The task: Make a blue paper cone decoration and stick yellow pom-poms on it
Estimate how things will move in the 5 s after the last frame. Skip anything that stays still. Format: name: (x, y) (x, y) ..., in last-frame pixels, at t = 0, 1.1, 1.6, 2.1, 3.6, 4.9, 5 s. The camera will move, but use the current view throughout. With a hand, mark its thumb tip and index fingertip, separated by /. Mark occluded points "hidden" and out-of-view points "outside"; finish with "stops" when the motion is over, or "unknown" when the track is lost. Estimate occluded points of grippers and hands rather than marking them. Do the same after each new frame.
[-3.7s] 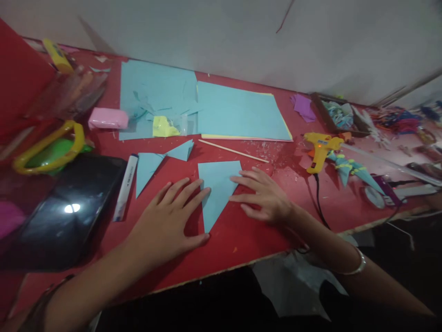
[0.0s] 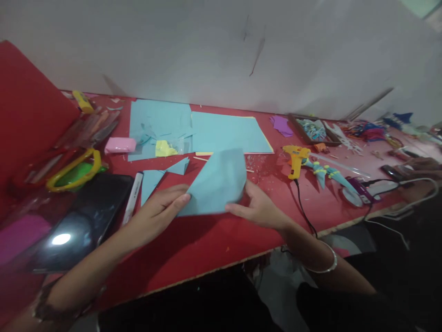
blue folded paper sheet: (215, 187) (206, 206) stops
left hand: (188, 193)/(187, 212) (193, 223)/(196, 223) (200, 215)/(185, 225) (191, 222)/(193, 202) (183, 220)/(180, 219) (151, 242)/(183, 230) (152, 242)/(184, 232)
right hand: (226, 202)/(219, 182) (214, 221)/(212, 221) (209, 213)/(216, 213) (211, 216)/(215, 213) (211, 210)/(216, 210) (233, 221)/(211, 219) (236, 221)/(215, 216)

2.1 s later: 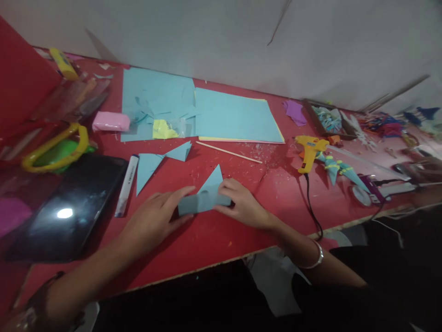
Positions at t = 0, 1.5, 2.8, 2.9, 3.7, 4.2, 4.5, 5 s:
blue folded paper sheet: (208, 193) (206, 194) (206, 195) (206, 194) (207, 199) (205, 206) (204, 190) (221, 185)
left hand: (190, 212)/(194, 191) (182, 211)/(179, 208) (147, 232)/(182, 221) (148, 233)/(183, 223) (156, 225)/(182, 221) (191, 226)/(197, 195) (197, 214)/(204, 196) (205, 190)/(203, 182)
right hand: (213, 207)/(217, 205) (213, 201)/(218, 201) (236, 214)/(212, 210) (239, 214)/(217, 208) (219, 209)/(212, 180) (213, 220)/(201, 205) (224, 190)/(216, 199) (224, 163)/(217, 170)

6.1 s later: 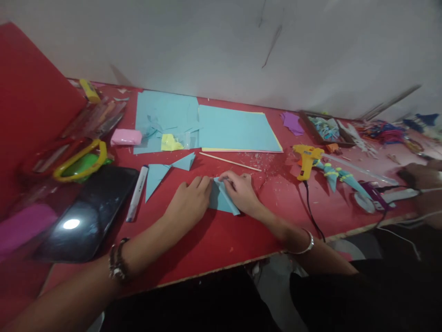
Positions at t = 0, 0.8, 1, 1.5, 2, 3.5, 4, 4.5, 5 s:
blue folded paper sheet: (218, 198) (218, 201) (217, 200) (219, 200) (218, 200) (198, 197) (198, 197) (198, 194) (195, 197)
blue paper strip: hidden (232, 192) (232, 193) (232, 189) (243, 191) hidden (162, 126) stops
left hand: (202, 194)/(210, 182) (203, 195)/(211, 187) (203, 194)/(209, 185) (203, 195)/(210, 185) (203, 195)/(210, 184) (162, 126)/(157, 128) (166, 134)/(159, 110) (183, 206)/(203, 174) (186, 218)/(205, 197)
right hand: (225, 181)/(218, 181) (232, 188)/(228, 188) (231, 191)/(228, 186) (239, 196)/(232, 195) (248, 200)/(240, 200) (201, 210)/(200, 172) (202, 208)/(198, 177) (202, 204)/(196, 180) (215, 197)/(204, 200)

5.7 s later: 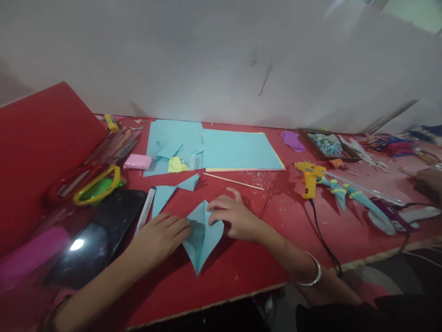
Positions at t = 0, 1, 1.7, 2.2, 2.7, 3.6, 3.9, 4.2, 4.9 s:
blue folded paper sheet: (202, 235) (206, 227) (205, 229) (205, 227) (205, 227) (204, 227) (206, 225) (206, 223) (203, 227)
left hand: (181, 228)/(190, 233) (191, 242)/(191, 245) (189, 237)/(176, 250) (188, 234)/(179, 246) (188, 235)/(180, 245) (180, 234)/(181, 234) (176, 241)/(210, 240) (176, 244)/(211, 241) (133, 272)/(177, 253)
right hand: (218, 225)/(212, 228) (222, 232)/(223, 238) (217, 228)/(225, 232) (217, 226)/(225, 230) (218, 223)/(225, 228) stops

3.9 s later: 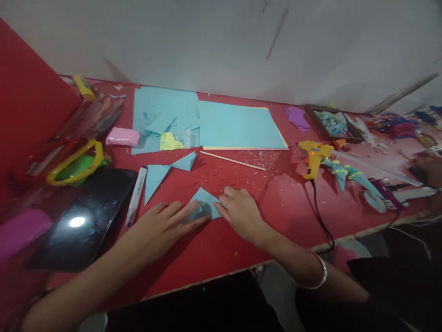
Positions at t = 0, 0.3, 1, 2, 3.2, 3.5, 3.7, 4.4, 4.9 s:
blue folded paper sheet: (203, 206) (203, 204) (199, 209) (203, 211) (203, 207) (210, 212) (207, 215) (202, 210) (200, 213)
left hand: (171, 222)/(207, 220) (172, 225)/(208, 221) (127, 255)/(173, 235) (128, 252)/(170, 231) (187, 225)/(194, 209) (201, 204)/(202, 212) (204, 196)/(198, 208) (152, 182)/(156, 178) (195, 201)/(178, 217)
right hand: (215, 202)/(221, 208) (215, 202)/(221, 208) (216, 203)/(221, 206) (233, 223)/(213, 222) (229, 210)/(219, 208) (211, 207)/(218, 213) (210, 199)/(220, 214) (229, 188)/(234, 200) (203, 196)/(201, 199)

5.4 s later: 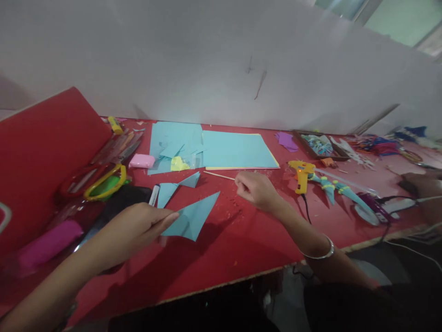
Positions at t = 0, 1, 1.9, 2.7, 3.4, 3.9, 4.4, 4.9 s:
blue folded paper sheet: (193, 219) (204, 214) (195, 196) (205, 198) (205, 185) (203, 188) (205, 187) (209, 198)
left hand: (179, 213)/(160, 237) (171, 207)/(162, 219) (199, 191)/(202, 188) (200, 200)/(200, 205) (198, 193)/(196, 210) (202, 197)/(196, 211) (207, 199)/(203, 212) (203, 205)/(204, 211)
right hand: (239, 185)/(238, 191) (213, 198)/(219, 206) (203, 217)/(204, 191) (232, 196)/(215, 197) (222, 189)/(225, 195) (217, 195)/(224, 200) (211, 197)/(214, 203) (210, 208)/(206, 207)

